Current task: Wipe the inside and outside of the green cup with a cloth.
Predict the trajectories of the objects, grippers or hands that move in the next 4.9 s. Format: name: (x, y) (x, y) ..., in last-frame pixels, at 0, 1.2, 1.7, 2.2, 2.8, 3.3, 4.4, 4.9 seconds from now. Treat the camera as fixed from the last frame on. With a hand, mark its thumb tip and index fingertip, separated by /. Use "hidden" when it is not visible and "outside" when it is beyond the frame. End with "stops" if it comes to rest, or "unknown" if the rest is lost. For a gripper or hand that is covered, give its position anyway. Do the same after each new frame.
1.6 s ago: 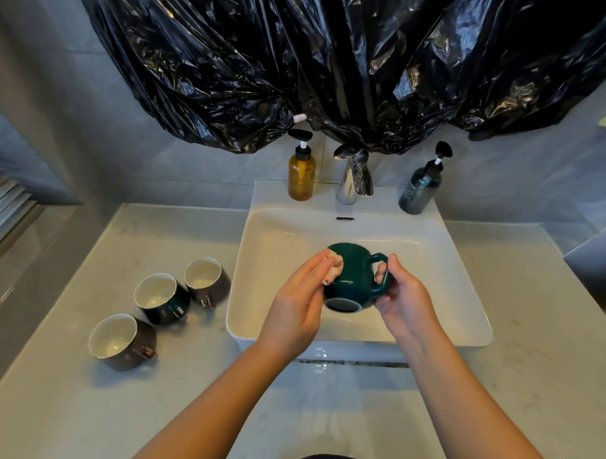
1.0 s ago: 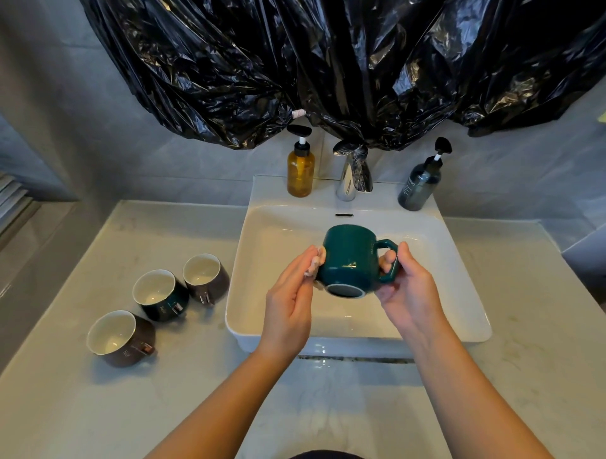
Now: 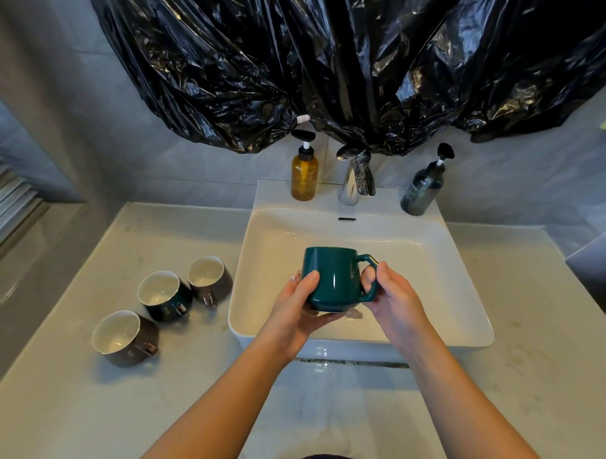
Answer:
green mug: (332, 278) (324, 284) (325, 292) (324, 287) (326, 285) (318, 305) (326, 295) (325, 301)
pink patterned cloth: (341, 313) (296, 267) (304, 268) (290, 270) (296, 267) (305, 268) (294, 279) (305, 271)
left hand: (324, 274)/(324, 272) (306, 282)/(299, 254) (310, 289)/(310, 259) (306, 278)/(311, 268) (306, 280)/(307, 252) (308, 279)/(317, 259) (305, 276)/(308, 262) (301, 260)/(301, 258)
right hand: (379, 262)/(367, 286) (338, 284)/(350, 288) (336, 291)/(352, 297) (339, 284)/(345, 256) (340, 296)/(344, 263) (338, 308)/(337, 269) (336, 299)/(340, 272) (338, 304)/(341, 265)

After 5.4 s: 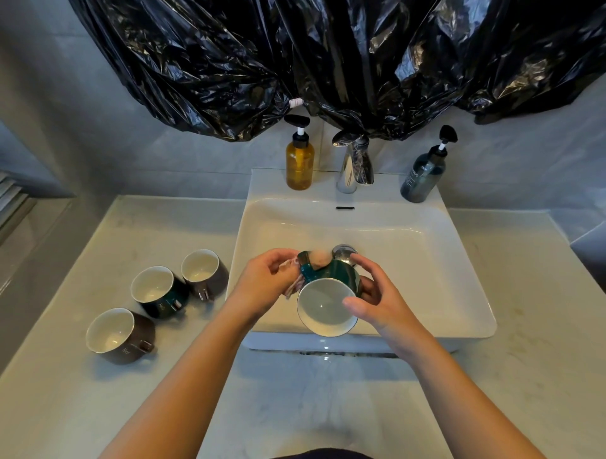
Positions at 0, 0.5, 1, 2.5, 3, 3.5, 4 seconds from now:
green mug: (329, 298) (330, 289) (322, 286) (344, 276) (331, 266) (314, 281) (305, 282)
pink patterned cloth: (305, 269) (310, 252) (307, 249) (307, 251) (303, 301) (292, 319) (282, 324)
left hand: (299, 261)/(305, 260) (300, 260)/(307, 238) (295, 256)/(301, 228) (292, 245)/(308, 245) (301, 251)/(310, 254) (296, 266)/(303, 267) (270, 261)/(303, 278)
right hand: (340, 304)/(347, 256) (331, 294)/(351, 247) (329, 288)/(338, 249) (343, 283)/(370, 233) (351, 263)/(327, 258) (343, 252)/(342, 222) (338, 258)/(335, 273)

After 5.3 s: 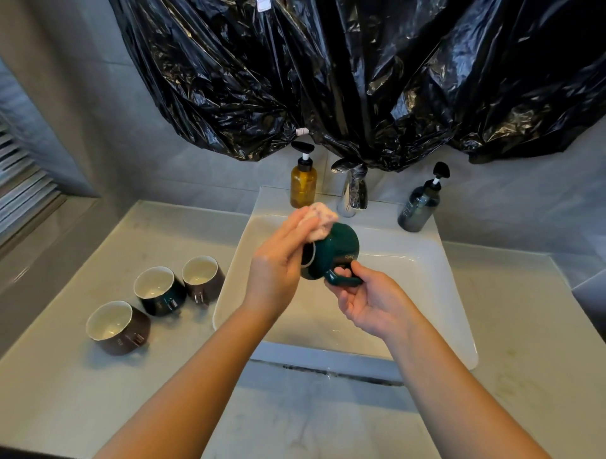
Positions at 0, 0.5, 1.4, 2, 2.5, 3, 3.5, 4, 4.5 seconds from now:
green mug: (331, 252) (334, 249) (199, 274) (173, 294) (174, 292) (173, 283) (168, 199) (165, 200) (170, 201)
pink patterned cloth: (320, 221) (313, 289) (181, 332) (155, 355) (141, 358) (141, 358) (141, 358) hidden hidden
brown mug: (117, 327) (117, 327) (117, 327) (117, 327) (117, 327) (99, 319) (131, 216) (137, 205) (143, 200)
left hand: (301, 239)/(314, 214) (297, 270)/(317, 260) (176, 309)/(193, 299) (160, 362)/(170, 349) (142, 331)/(151, 333) (94, 343)/(99, 351) (116, 224)/(126, 233) (125, 212)/(135, 219) (133, 209)/(138, 215)
right hand: (347, 264)/(337, 272) (365, 267)/(350, 277) (232, 279)/(220, 285) (194, 306)/(182, 311) (193, 306)/(183, 313) (192, 296)/(181, 303) (171, 213)/(160, 216) (163, 212)/(155, 216) (166, 211)/(158, 215)

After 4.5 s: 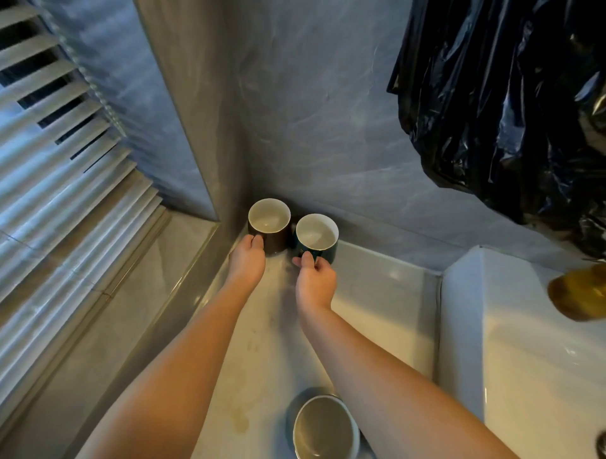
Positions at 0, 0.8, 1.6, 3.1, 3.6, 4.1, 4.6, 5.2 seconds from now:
green mug: (325, 428) (325, 428) (325, 428) (360, 291) (362, 263) (365, 259) (364, 256) (362, 254)
brown mug: (389, 413) (389, 413) (389, 413) (412, 307) (406, 271) (407, 268) (416, 271) (413, 272)
left hand: (257, 237)/(264, 249) (255, 233)/(263, 245) (264, 272)/(247, 267) (365, 315)/(363, 260) (370, 275)/(367, 233) (370, 268)/(366, 227) (370, 281)/(354, 252) (358, 284)/(358, 278)
right hand: (309, 253)/(297, 259) (301, 249)/(308, 269) (314, 295)/(328, 279) (411, 323)/(405, 277) (398, 281)/(400, 240) (393, 277)/(403, 245) (402, 268)/(426, 257) (405, 297)/(394, 293)

